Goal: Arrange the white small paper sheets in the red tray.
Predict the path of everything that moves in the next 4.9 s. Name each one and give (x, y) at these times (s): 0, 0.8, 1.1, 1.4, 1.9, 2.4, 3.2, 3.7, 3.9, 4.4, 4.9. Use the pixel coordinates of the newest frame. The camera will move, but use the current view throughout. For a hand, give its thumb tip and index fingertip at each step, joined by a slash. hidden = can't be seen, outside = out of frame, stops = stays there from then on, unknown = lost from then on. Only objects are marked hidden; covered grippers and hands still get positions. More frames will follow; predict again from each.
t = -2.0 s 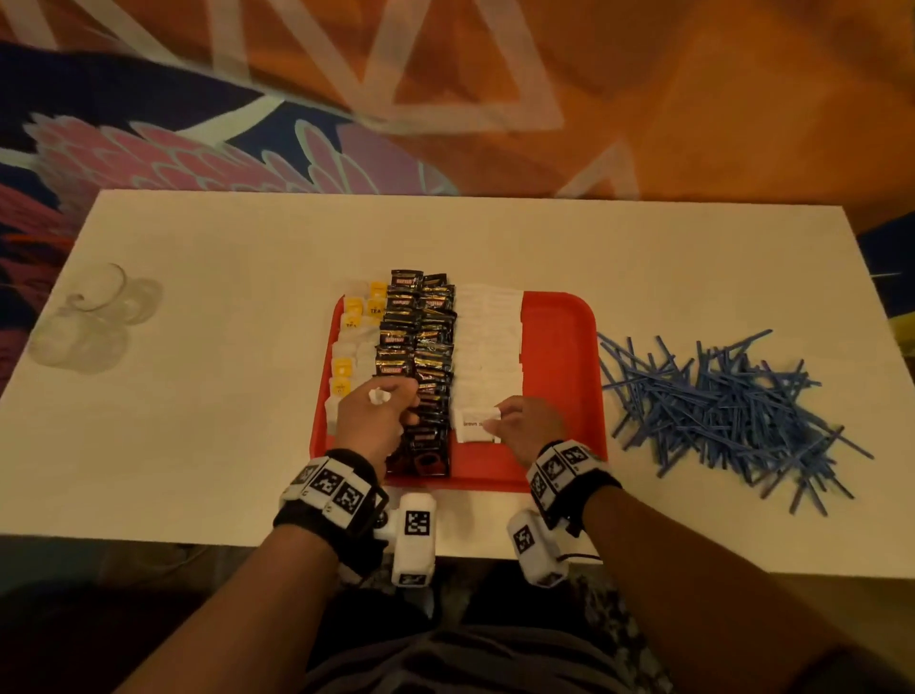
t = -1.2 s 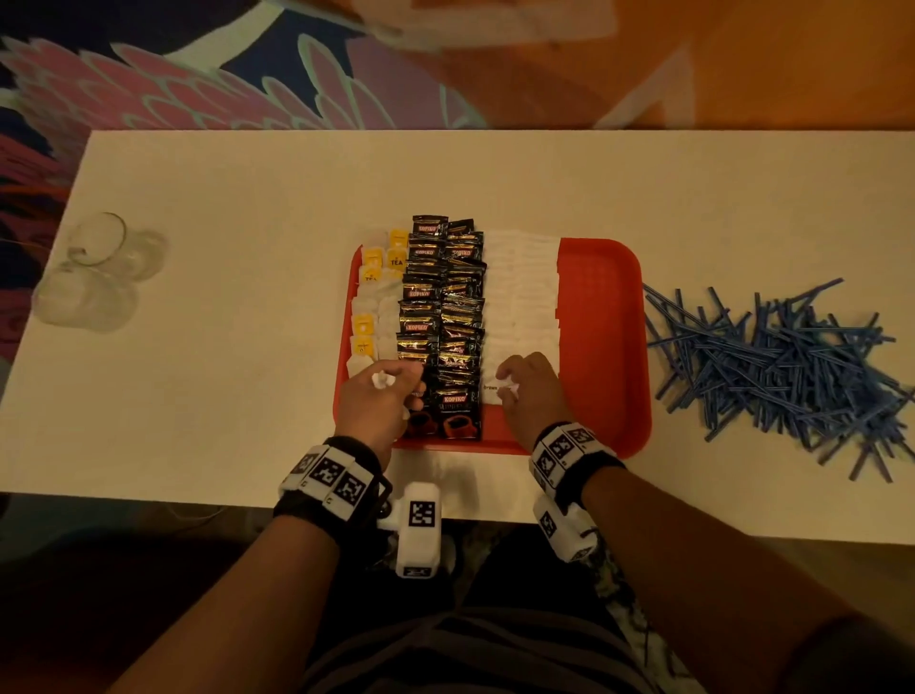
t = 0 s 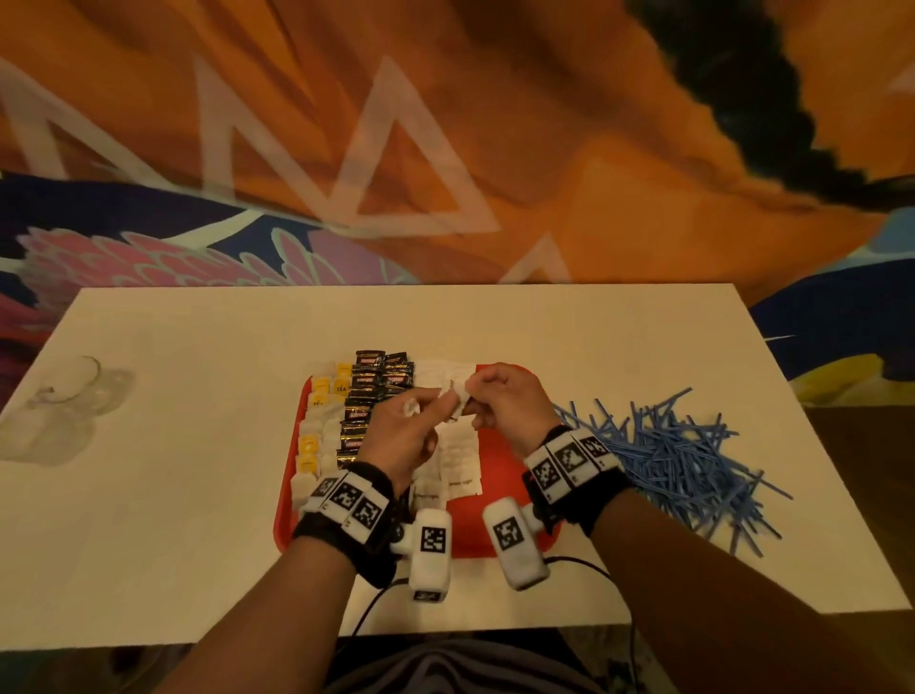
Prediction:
white paper sachet: (459, 392) (457, 411) (448, 418) (443, 423) (435, 444) (442, 483) (441, 495) (452, 496) stops
white paper sachet: hidden hidden hidden hidden hidden hidden hidden hidden hidden (425, 434) (439, 383)
left hand: (450, 390)/(450, 402) (455, 416)/(438, 430) (445, 420)/(447, 413) (430, 404)/(438, 405) (423, 423)/(415, 436) (414, 466)/(419, 474) (430, 520)/(441, 508) (431, 522)/(439, 511) (427, 501)/(437, 493) (405, 384)/(447, 418) (428, 388)/(432, 393)
right hand: (469, 384)/(469, 390) (471, 384)/(474, 396) (462, 404)/(459, 397) (455, 413)/(457, 387) (450, 444)/(456, 438) (454, 486)/(462, 487) (465, 491)/(458, 487) (463, 496)/(449, 487) (468, 484)/(456, 477) (421, 431)/(422, 433) (437, 389)/(443, 378)

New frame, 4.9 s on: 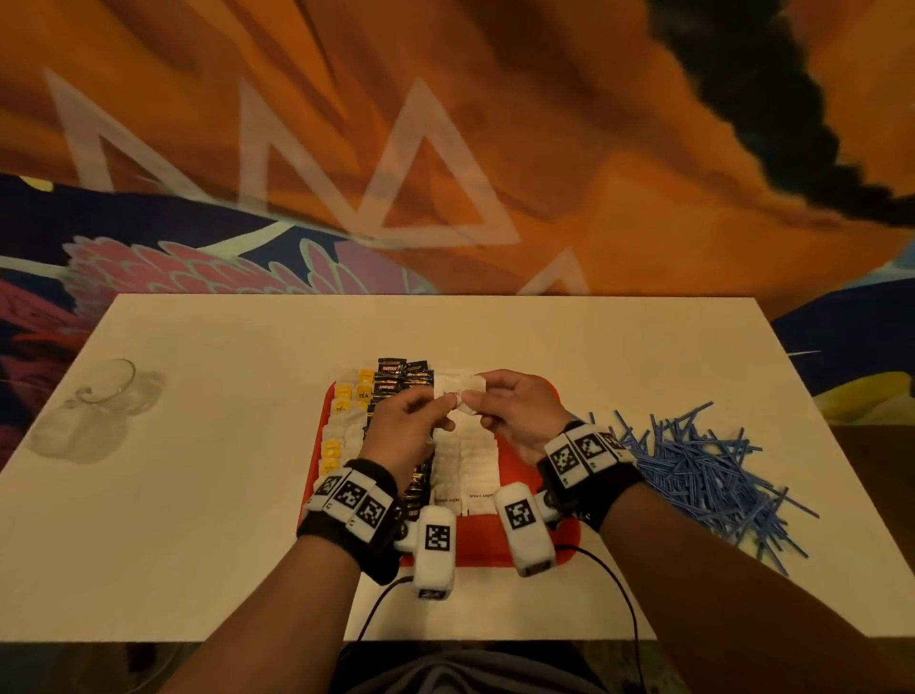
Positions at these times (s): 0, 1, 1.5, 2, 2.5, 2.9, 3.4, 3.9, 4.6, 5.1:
white paper sachet: (465, 391) (458, 410) (453, 472) (451, 510) stops
white paper sachet: hidden hidden hidden hidden hidden (379, 518) (449, 447) (479, 409) (469, 425) (454, 448)
left hand: (453, 395)/(457, 400) (439, 392)/(447, 409) (405, 430)/(411, 452) (356, 486)/(357, 507) (347, 487)/(356, 508) (347, 445)/(389, 469) (447, 394)/(463, 420) (474, 395)/(466, 396) (459, 409)/(463, 414) (440, 421)/(445, 428)
right hand: (462, 397)/(469, 386) (466, 383)/(470, 400) (457, 475)/(469, 469) (449, 515)/(461, 514) (446, 513)/(437, 505) (439, 484)/(441, 483) (446, 444)/(448, 449) (469, 416)/(483, 408) (470, 415)/(475, 407) (465, 444)/(472, 441)

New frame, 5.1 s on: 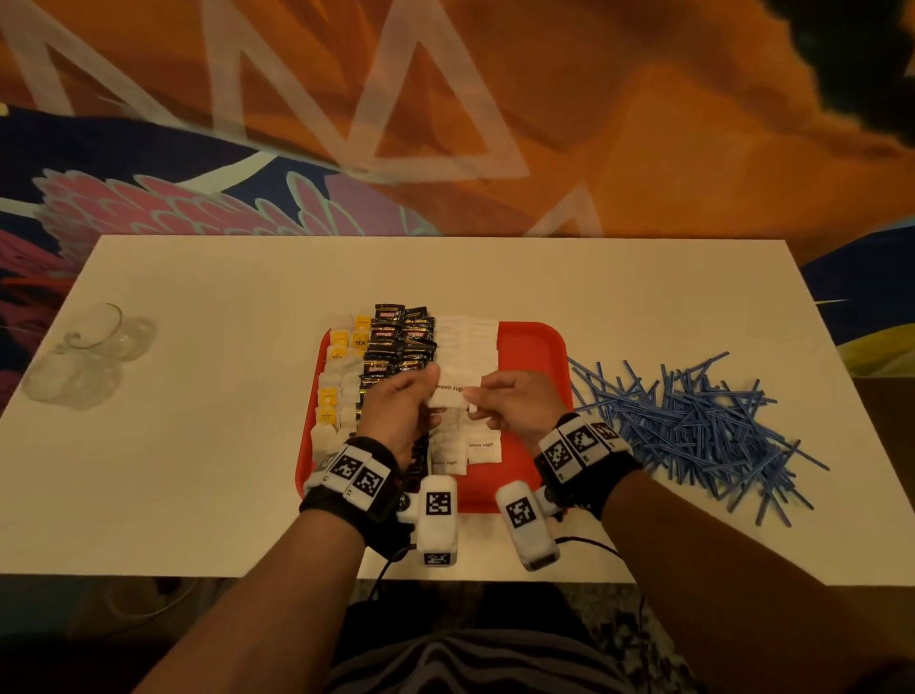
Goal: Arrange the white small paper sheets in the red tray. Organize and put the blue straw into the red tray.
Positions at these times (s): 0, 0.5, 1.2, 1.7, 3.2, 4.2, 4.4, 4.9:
white paper sachet: (452, 396) (474, 460) (469, 459) (483, 460) stops
bundle of blue straws: hidden hidden hidden hidden (643, 399) (656, 382) (661, 383) (687, 375)
left hand: (437, 369)/(443, 376) (399, 427)/(404, 431) (373, 438)/(379, 440) (449, 427)/(457, 430) (635, 398)/(624, 385) (642, 382)/(650, 371) (661, 378)/(656, 376) (689, 386)/(687, 353)
right hand: (463, 393)/(471, 389) (484, 456)/(492, 448) (467, 460)/(456, 451) (507, 466)/(505, 456) (725, 444)/(728, 439) (678, 392)/(688, 372) (671, 367)/(677, 358) (672, 344)/(681, 342)

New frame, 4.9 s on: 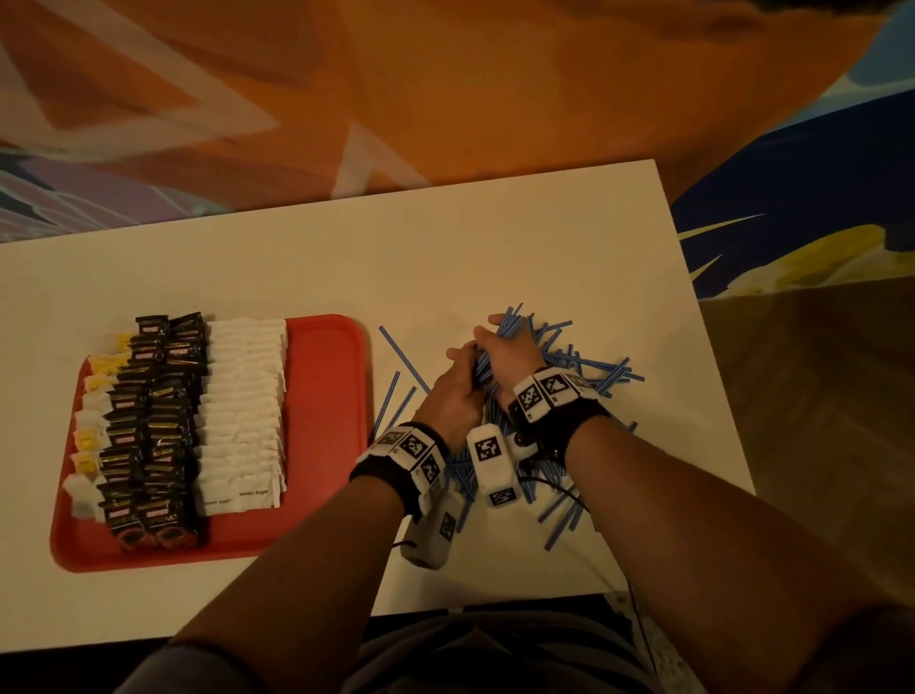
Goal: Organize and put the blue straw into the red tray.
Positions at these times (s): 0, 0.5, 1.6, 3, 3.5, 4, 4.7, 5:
bundle of blue straws: (483, 369) (495, 368) (449, 360) (406, 348) (406, 350) (411, 362) (428, 353) (436, 360)
left hand: (479, 386)/(484, 341) (506, 391)/(501, 331) (454, 353)/(461, 318) (383, 308)/(406, 335) (379, 310)/(403, 336) (368, 312)/(397, 335) (390, 301)/(420, 330) (402, 308)/(428, 343)
right hand: (465, 332)/(482, 326) (487, 331)/(485, 332) (590, 259)/(562, 264) (422, 368)/(445, 375) (410, 404)/(426, 399) (429, 397)/(441, 418) (433, 379)/(466, 414) (442, 385)/(461, 415)

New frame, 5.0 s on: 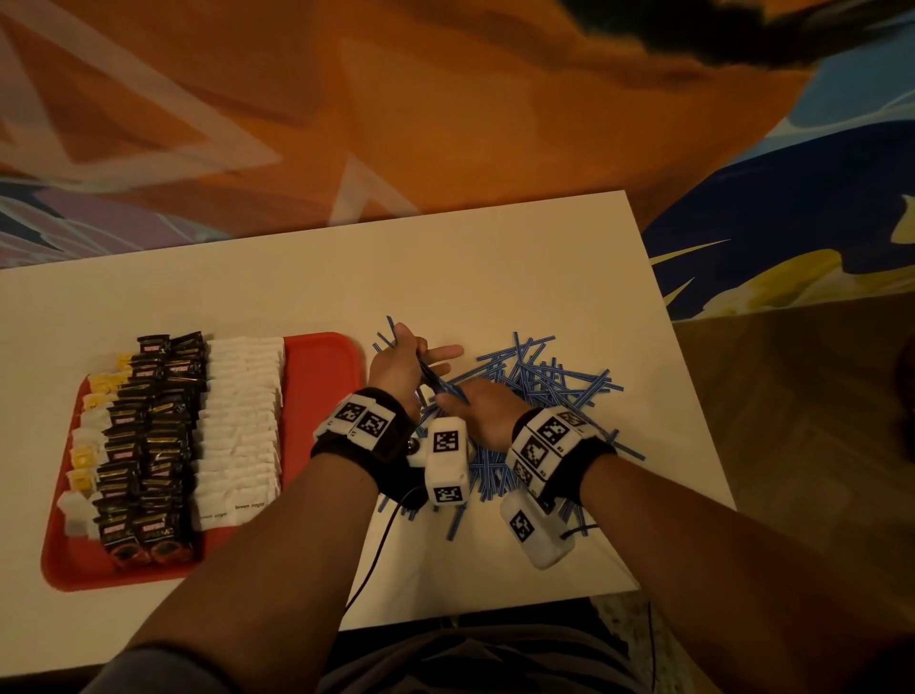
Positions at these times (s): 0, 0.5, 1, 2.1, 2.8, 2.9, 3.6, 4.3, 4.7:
bundle of blue straws: (427, 371) (390, 371) (434, 385) (308, 359) (278, 360) (282, 363) (283, 343) (249, 289) (165, 275)
left hand: (396, 323)/(420, 355) (348, 315)/(377, 350) (421, 327)/(454, 362) (312, 306)/(320, 327) (278, 299)/(268, 348) (290, 308)/(279, 360) (309, 352)/(315, 341) (210, 290)/(200, 267) (152, 250)/(154, 261)
right hand: (434, 393)/(452, 423) (417, 395)/(443, 429) (440, 325)/(417, 350) (330, 372)/(299, 425) (334, 358)/(301, 400) (336, 335)/(300, 391) (219, 305)/(257, 322) (264, 284)/(303, 291) (117, 332)/(180, 266)

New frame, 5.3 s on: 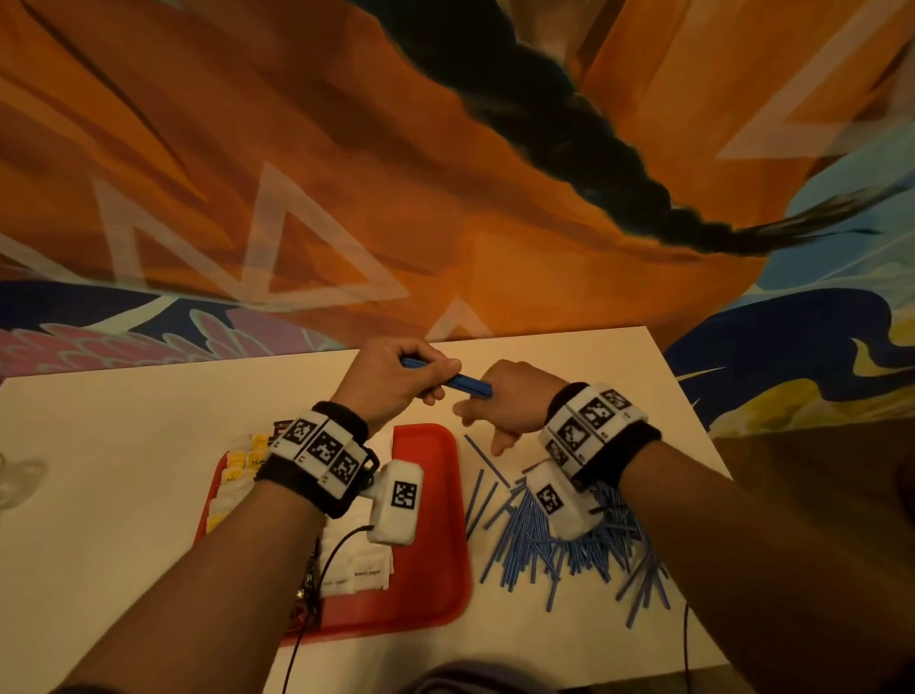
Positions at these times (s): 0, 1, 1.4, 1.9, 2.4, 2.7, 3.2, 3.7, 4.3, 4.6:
bundle of blue straws: (448, 378) (427, 472) (438, 472) stops
bundle of blue straws: hidden hidden hidden hidden hidden hidden hidden (533, 522) (561, 508) (554, 488)
left hand: (451, 363)/(448, 368) (441, 462)/(435, 480) (452, 463)/(432, 463) (436, 470)/(430, 457) (427, 487)/(439, 459) (426, 501)/(442, 470) (446, 491)/(452, 469) (521, 555)/(506, 507) (588, 530)/(528, 483) (564, 518)/(525, 487)
right hand: (451, 409)/(468, 421) (491, 512)/(500, 496) (485, 511)/(493, 498) (456, 495)/(443, 483) (452, 492)/(442, 476) (455, 499)/(445, 486) (470, 518)/(471, 498) (596, 564)/(598, 518) (617, 551)/(612, 517) (622, 552)/(617, 528)

